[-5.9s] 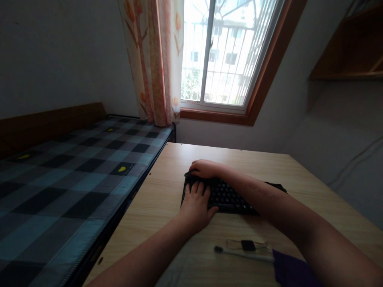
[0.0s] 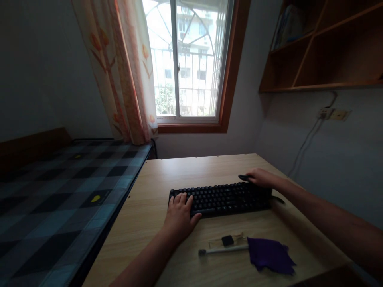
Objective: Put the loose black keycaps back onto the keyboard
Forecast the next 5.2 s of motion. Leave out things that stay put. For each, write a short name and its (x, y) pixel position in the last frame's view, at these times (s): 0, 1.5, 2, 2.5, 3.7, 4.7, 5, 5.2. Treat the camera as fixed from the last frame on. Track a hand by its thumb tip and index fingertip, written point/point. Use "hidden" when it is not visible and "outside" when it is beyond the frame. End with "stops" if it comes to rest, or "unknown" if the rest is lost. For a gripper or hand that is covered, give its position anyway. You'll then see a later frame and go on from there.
black cleaning cloth with yellow logo: (262, 190) (221, 192) (243, 189) (266, 185) (190, 202) (232, 193) (252, 192) (264, 192)
left hand: (200, 213)/(193, 196) (200, 213)/(193, 196) (199, 212)/(192, 196) (196, 205)/(191, 191) (177, 206)/(170, 181) (177, 202)/(174, 188) stops
right hand: (247, 181)/(246, 184) (207, 188)/(203, 191) unknown

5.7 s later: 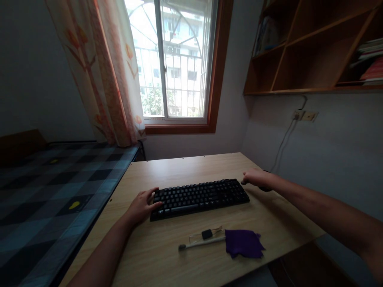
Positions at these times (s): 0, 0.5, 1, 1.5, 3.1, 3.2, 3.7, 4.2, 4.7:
black cleaning cloth with yellow logo: (223, 194) (198, 200) (182, 208) (177, 205) (173, 210) (175, 218) (195, 218) (193, 227) (224, 214)
left hand: (160, 202)/(159, 189) (161, 208)/(159, 189) (161, 209)/(160, 190) (161, 209)/(161, 187) (152, 202)/(160, 193) unknown

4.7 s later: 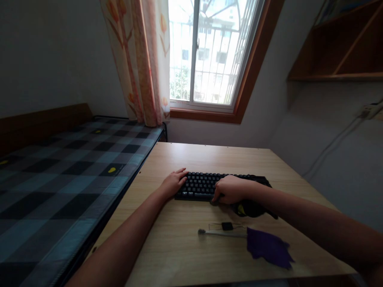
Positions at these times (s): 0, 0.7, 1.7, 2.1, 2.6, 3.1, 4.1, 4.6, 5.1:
black cleaning cloth with yellow logo: (248, 209) (307, 217) (281, 206) (286, 215) (319, 238) (278, 204) (278, 200) (290, 227) (284, 207)
left hand: (187, 178)/(189, 172) (185, 176)/(188, 171) (193, 184)/(194, 173) (198, 194)/(199, 177) stops
right hand: (222, 201)/(213, 202) (280, 201)/(268, 199) (268, 180)/(262, 176) (270, 186)/(263, 181) (287, 205)/(274, 203) (262, 179)/(255, 177) (262, 176)/(254, 175) (267, 194)/(259, 191) (264, 180)/(256, 178)

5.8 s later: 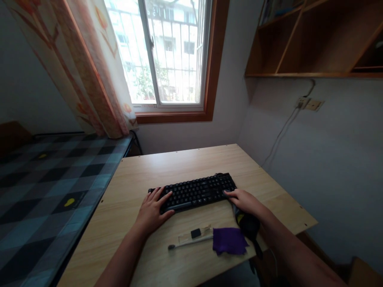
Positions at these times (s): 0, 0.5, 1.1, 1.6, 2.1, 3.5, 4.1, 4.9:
black cleaning cloth with yellow logo: (247, 222) (261, 226) hidden hidden hidden (233, 195) (240, 209) (239, 209)
right hand: (229, 198)/(223, 192) (242, 200)/(235, 196) unknown

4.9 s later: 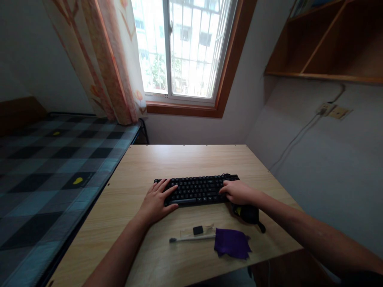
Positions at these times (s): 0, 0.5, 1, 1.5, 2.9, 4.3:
black cleaning cloth with yellow logo: (245, 212) (249, 208) (249, 214) (246, 208) (232, 201) (243, 206)
right hand: (228, 195)/(220, 194) (233, 190)/(224, 189) (235, 195)/(225, 194) (232, 187)/(225, 186) (228, 182)/(223, 181) (234, 188)/(225, 186)

